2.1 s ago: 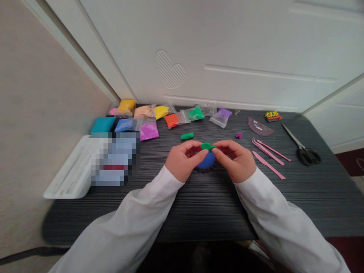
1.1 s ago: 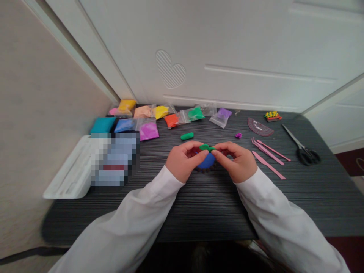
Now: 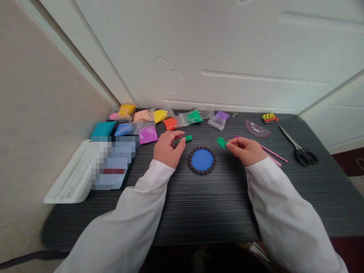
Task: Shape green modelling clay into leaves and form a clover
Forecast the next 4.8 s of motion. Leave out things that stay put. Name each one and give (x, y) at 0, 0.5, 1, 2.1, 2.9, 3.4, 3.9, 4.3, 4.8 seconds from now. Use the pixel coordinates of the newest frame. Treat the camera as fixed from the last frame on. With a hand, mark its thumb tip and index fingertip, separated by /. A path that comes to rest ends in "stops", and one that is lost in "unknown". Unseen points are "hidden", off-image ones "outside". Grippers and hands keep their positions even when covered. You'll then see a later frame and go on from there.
green clay roll: (187, 139) (186, 139) (203, 153) (200, 159) (177, 136) stops
small green clay piece: hidden hidden hidden hidden (254, 139) (251, 132) (261, 138) (258, 130) (256, 125)
left hand: (185, 140)/(185, 134) (186, 142)/(186, 137) (203, 157)/(206, 151) (208, 161)/(205, 158) (181, 135)/(180, 133) (183, 136)/(181, 134) stops
right hand: (226, 145)/(226, 147) (230, 144)/(229, 144) (213, 157)/(208, 148) (207, 165)/(206, 160) (257, 138)/(257, 141) (253, 133)/(256, 121) (266, 131)/(262, 135) (263, 126)/(257, 122) (257, 129)/(260, 122)

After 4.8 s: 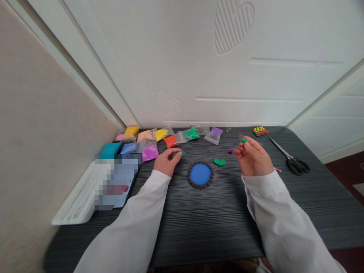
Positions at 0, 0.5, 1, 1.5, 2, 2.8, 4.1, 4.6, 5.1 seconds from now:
flattened green clay leaves: (220, 162) (220, 162) (220, 162) (220, 162) (220, 162) (220, 162) (224, 163) (231, 187) (225, 203)
small green clay piece: (243, 140) (247, 142) (251, 145) (251, 151) (247, 150) (228, 162) (229, 194) (245, 178) (226, 172)
left hand: (183, 153)/(182, 151) (183, 153)/(182, 151) (183, 153)/(182, 151) (183, 155)/(182, 151) (184, 155)/(181, 153) (184, 157)/(182, 152) (223, 165)/(222, 163) (227, 191)/(227, 187) (219, 206)/(223, 201)
right hand: (244, 144)/(246, 138) (245, 146)/(251, 147) (256, 142)/(253, 149) (249, 144)/(255, 152) (253, 142)/(248, 147) (228, 166)/(231, 167) (233, 197)/(230, 194) (248, 181)/(246, 176) (229, 173)/(225, 170)

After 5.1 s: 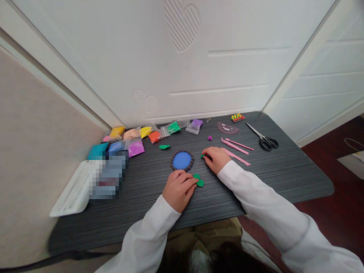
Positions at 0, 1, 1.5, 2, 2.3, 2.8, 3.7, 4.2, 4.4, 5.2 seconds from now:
flattened green clay leaves: (198, 180) (198, 180) (193, 172) (193, 169) (192, 170) (192, 170) (191, 169) (189, 169) (185, 169) (184, 169)
left hand: (195, 184)/(199, 180) (196, 185)/(199, 181) (193, 181)/(196, 175) (192, 179)/(191, 174) (192, 179)/(193, 174) (192, 178)/(193, 174) (192, 179)/(194, 174) (195, 175)/(190, 167) (189, 172)/(186, 167) (191, 172)/(189, 169)
right hand: (205, 157)/(202, 155) (209, 155)/(206, 154) (198, 174)/(195, 169) (198, 172)/(197, 165) (197, 172)/(197, 164) (197, 173)/(196, 164) (197, 173)/(197, 164) (197, 173)/(196, 163) (201, 166)/(200, 162) (199, 175)/(193, 171)

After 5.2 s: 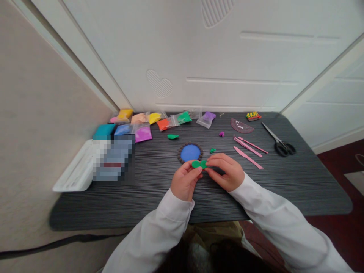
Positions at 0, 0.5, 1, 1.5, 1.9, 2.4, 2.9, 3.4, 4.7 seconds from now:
flattened green clay leaves: (200, 164) (199, 166) (201, 167) (205, 165) stops
left hand: (203, 168)/(200, 163) (204, 168)/(200, 165) (204, 170)/(200, 163) (200, 169)/(198, 160) (203, 169)/(200, 163) (204, 172)/(201, 165) (202, 174)/(202, 166) (202, 174)/(202, 166) (203, 172)/(202, 171)

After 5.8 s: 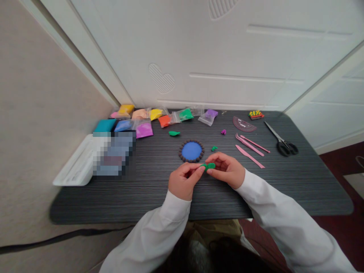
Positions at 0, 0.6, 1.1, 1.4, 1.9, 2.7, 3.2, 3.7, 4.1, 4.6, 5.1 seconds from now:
right hand: (208, 173)/(207, 163) (208, 173)/(208, 163) (208, 175)/(207, 163) (210, 168)/(208, 166) (210, 168)/(209, 167) (210, 166)/(208, 164) (211, 165)/(210, 164) (212, 164)/(210, 163) (211, 166)/(209, 165) stops

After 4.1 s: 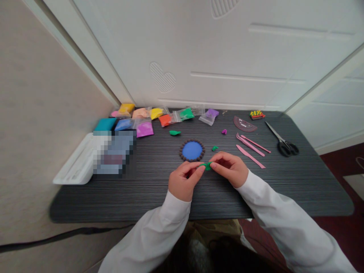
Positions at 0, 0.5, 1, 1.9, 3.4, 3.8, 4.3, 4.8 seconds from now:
flattened green clay leaves: (207, 165) (208, 168) (207, 168) (209, 158) (209, 167) stops
right hand: (211, 166)/(210, 164) (211, 167)/(209, 166) (210, 168)/(209, 167) (216, 161)/(215, 159) (211, 167)/(209, 164) stops

